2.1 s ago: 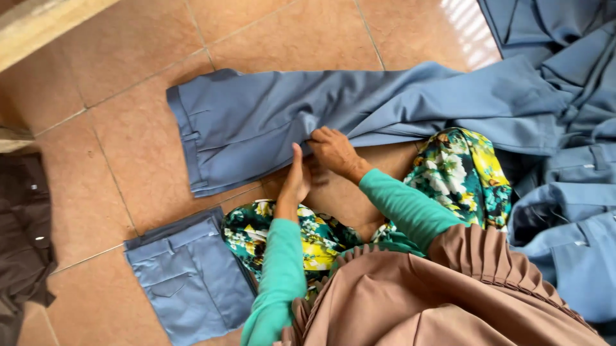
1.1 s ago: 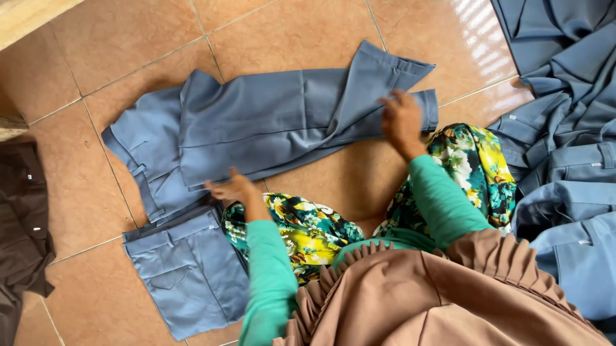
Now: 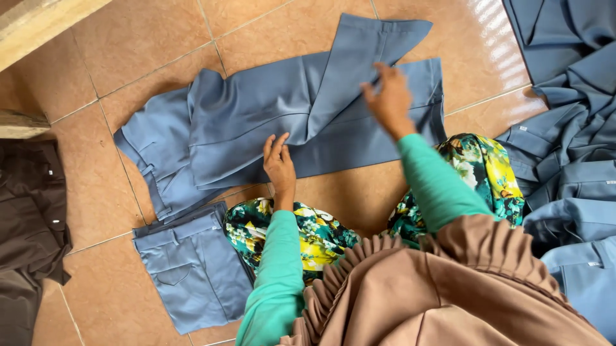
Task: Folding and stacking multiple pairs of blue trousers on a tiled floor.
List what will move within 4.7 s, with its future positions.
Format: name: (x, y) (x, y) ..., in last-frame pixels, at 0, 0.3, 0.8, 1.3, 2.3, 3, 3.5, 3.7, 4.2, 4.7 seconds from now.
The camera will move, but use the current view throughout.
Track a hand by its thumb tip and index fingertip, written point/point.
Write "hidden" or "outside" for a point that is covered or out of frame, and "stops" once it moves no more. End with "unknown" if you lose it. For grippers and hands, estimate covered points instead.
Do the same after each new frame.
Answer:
blue trousers: (279, 120) (281, 113) (274, 121) (281, 129) (269, 145) (348, 132) (285, 141) (283, 141) (343, 131) (337, 130)
left hand: (285, 148)/(287, 135) (286, 151)/(290, 137) (268, 155)/(273, 141) (284, 173)/(288, 163) (286, 197)/(285, 178) (403, 186)/(404, 175) (307, 170)/(294, 160) (295, 172)/(283, 155) (357, 179)/(356, 160) (286, 175)/(286, 175)
right hand: (365, 88)/(375, 67) (323, 118)/(318, 85) (410, 88)/(424, 56) (438, 105)/(444, 107) (420, 112)/(429, 107) (508, 56)/(521, 48) (382, 146)/(385, 130) (397, 153)/(412, 132) (452, 108)/(452, 88) (324, 182)/(315, 159)

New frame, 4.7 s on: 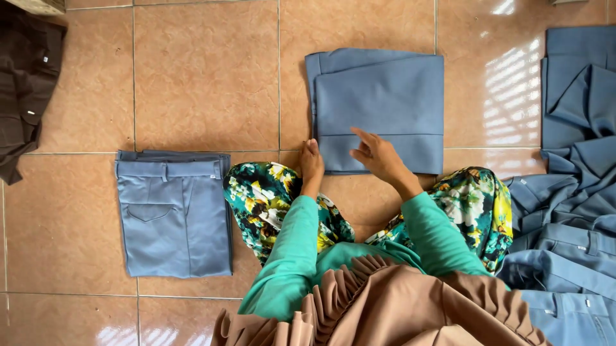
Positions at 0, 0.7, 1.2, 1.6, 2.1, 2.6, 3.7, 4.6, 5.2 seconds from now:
blue trousers: (377, 111) (351, 123) (379, 98) (383, 117) (358, 142) (166, 173) (158, 218) stops
left hand: (313, 139)/(310, 140) (317, 152)/(315, 148) (392, 118)/(389, 102) (353, 156)/(347, 161) (340, 164)/(326, 157) (157, 234)/(144, 223) (177, 242)/(146, 240) (252, 148)/(229, 134) (362, 141)/(353, 117)
right hand: (357, 154)/(355, 129) (394, 182)/(387, 146) (382, 167)/(377, 167) (391, 165)/(381, 167) (438, 134)/(438, 140) (234, 93)/(229, 73) (200, 173)/(178, 155) (264, 146)/(257, 121) (378, 142)/(395, 118)

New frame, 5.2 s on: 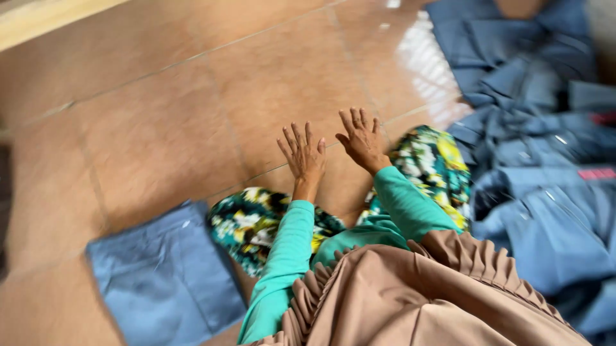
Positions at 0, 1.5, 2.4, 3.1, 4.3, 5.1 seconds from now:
blue trousers: (549, 226) outside outside outside (426, 70) (326, 104)
left hand: (323, 140)/(308, 124) (569, 181)/(588, 168) (611, 93)/outside (517, 30)/(525, 19) (261, 139)/(269, 129) (264, 140)/(266, 153)
right hand: (337, 136)/(342, 111) (603, 177)/(600, 178) outside (593, 159)/(613, 160) (404, 99)/(405, 101) (345, 144)/(343, 143)

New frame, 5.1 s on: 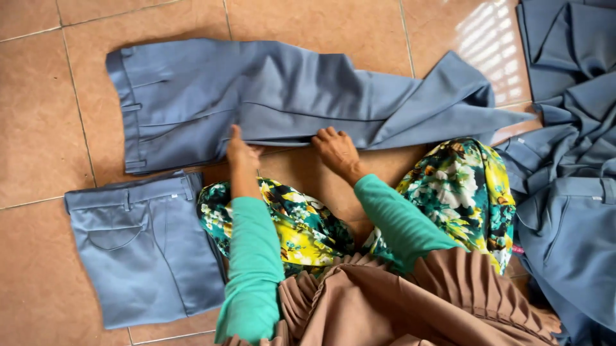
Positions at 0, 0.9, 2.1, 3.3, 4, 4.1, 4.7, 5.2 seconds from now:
blue trousers: (298, 101) (263, 86) (278, 100) (291, 96) (372, 93) (332, 97) (299, 103) (348, 109)
left hand: (230, 120)/(235, 133) (192, 84)/(207, 97) (284, 124)/(277, 107) (315, 129)/(312, 108) (436, 129)/(440, 117) (387, 111)/(399, 104) (301, 137)/(284, 118) (349, 165)/(349, 147)
right hand: (321, 146)/(319, 144) (395, 111)/(396, 115) (418, 112)/(433, 110) (428, 100)/(441, 100) (550, 29)/outside (457, 48)/(473, 20) (413, 115)/(428, 101) (452, 102)/(453, 75)

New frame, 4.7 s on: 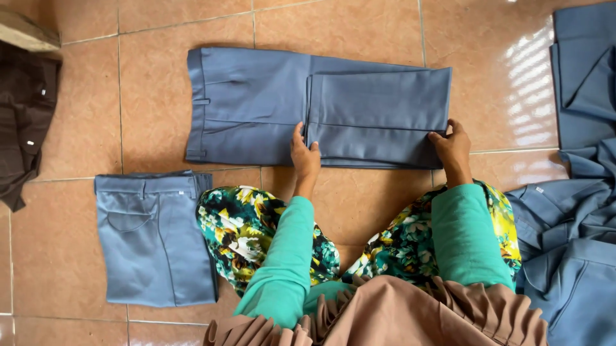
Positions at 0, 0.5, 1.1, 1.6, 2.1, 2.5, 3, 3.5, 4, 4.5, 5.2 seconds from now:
blue trousers: (318, 111) (363, 123) (323, 127) (324, 126) (289, 145) (327, 112) (332, 124) (340, 167) (153, 201) (154, 247) (144, 244)
left hand: (316, 144)/(302, 123) (360, 177)/(362, 158) (278, 150)/(270, 150) (286, 163)/(268, 160) (260, 163)/(259, 154) (340, 122)/(336, 106) (321, 167)/(313, 172) (322, 202)/(310, 186) (124, 277)/(116, 266) (169, 300)/(150, 316) (164, 244)/(132, 242)
right hand: (431, 134)/(447, 121) (468, 127)/(472, 101) (314, 174)/(320, 146) (339, 196)/(341, 158) (335, 193)/(325, 163) (350, 170)/(354, 166) (351, 171)/(358, 172) (412, 136)/(411, 142) (188, 128)/(183, 111) (187, 201)/(192, 172) (182, 218)/(158, 202)

